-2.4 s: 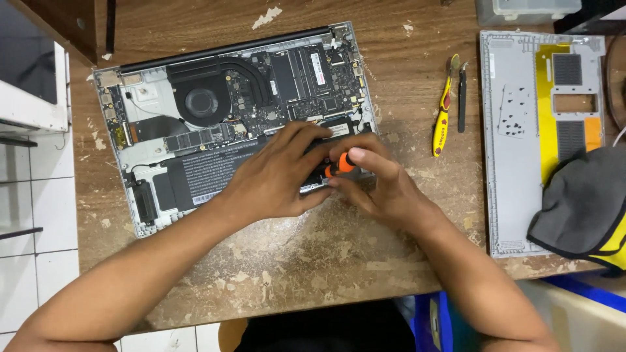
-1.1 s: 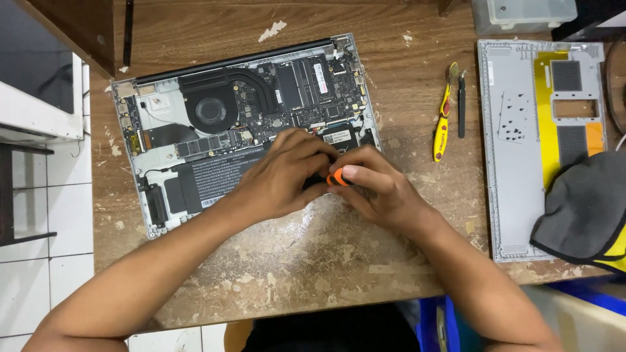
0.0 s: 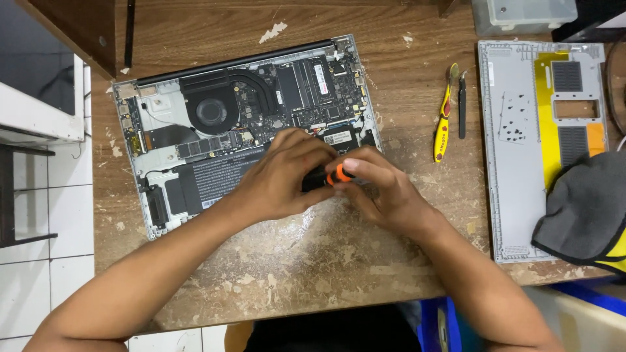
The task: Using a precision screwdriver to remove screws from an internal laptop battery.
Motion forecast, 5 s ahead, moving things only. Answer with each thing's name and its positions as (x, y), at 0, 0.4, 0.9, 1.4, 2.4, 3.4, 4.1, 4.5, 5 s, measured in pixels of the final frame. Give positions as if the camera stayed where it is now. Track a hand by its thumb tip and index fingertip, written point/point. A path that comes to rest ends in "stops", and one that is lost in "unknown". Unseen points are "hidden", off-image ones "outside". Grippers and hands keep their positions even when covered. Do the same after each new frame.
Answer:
left hand: (337, 193)/(330, 172) (332, 189)/(329, 178) (329, 190)/(328, 177) (330, 189)/(334, 179) (331, 184)/(346, 138) (327, 181)/(347, 141) (329, 184)/(347, 142) (329, 182)/(347, 139) (330, 184)/(346, 144)

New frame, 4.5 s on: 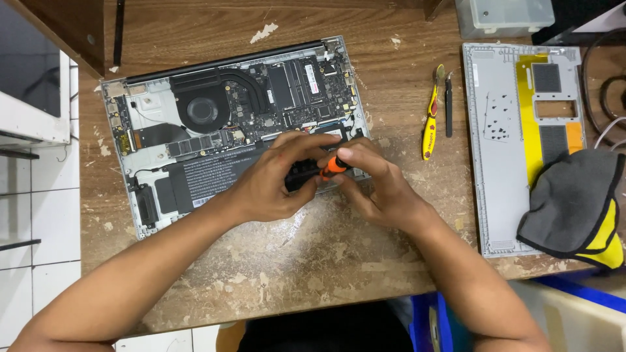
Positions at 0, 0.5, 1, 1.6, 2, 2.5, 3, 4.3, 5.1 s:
left hand: (320, 179)/(337, 135) (321, 181)/(336, 141) (321, 184)/(340, 141) (323, 184)/(338, 140) (322, 184)/(338, 140) (324, 184)/(337, 144) (324, 185)/(337, 141) (323, 187)/(337, 141) (328, 191)/(336, 140)

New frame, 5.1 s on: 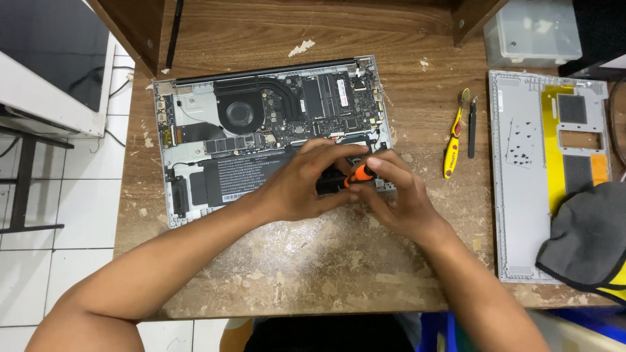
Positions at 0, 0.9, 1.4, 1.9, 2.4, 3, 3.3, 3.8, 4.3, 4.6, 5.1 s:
left hand: (352, 198)/(365, 150) (349, 192)/(365, 150) (347, 192)/(367, 149) (349, 192)/(367, 150) (351, 193)/(365, 151) (353, 197)/(368, 148) (347, 192)/(364, 148) (356, 202)/(371, 158) (349, 188)/(359, 166) (350, 189)/(362, 168) (358, 192)/(364, 155)
right hand: (357, 187)/(368, 162) (350, 189)/(365, 158) (349, 188)/(366, 158) (350, 189)/(363, 161) (353, 190)/(365, 164) (355, 187)/(361, 160) (356, 186)/(368, 161) (354, 193)/(364, 164) (355, 196)/(377, 146) (358, 188)/(367, 141) (351, 191)/(358, 140)

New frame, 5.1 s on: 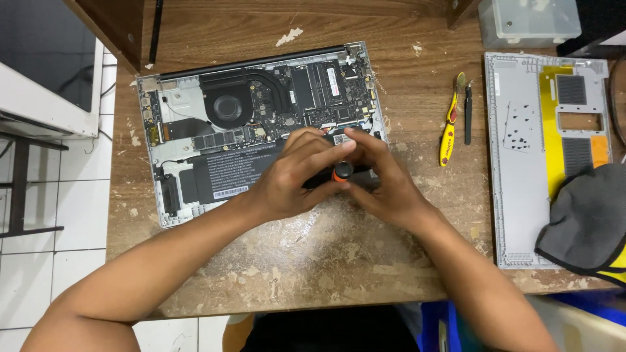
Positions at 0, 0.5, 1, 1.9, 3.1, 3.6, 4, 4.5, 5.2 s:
orange and black precision screwdriver: (341, 173) (351, 174) (354, 170) (348, 163) (348, 165) (347, 165) (347, 170) (358, 171) (355, 166)
left hand: (350, 185)/(353, 146) (350, 185)/(349, 166) (348, 183)/(349, 165) (350, 187)/(349, 167) (349, 189)/(349, 166) (350, 189)/(347, 168) (344, 185)/(337, 171) (347, 184)/(346, 170) (348, 184)/(347, 172)
right hand: (344, 183)/(348, 131) (343, 185)/(345, 134) (343, 183)/(341, 137) (347, 182)/(347, 134) (346, 185)/(339, 143) (342, 183)/(341, 142) (343, 181)/(343, 142) stops

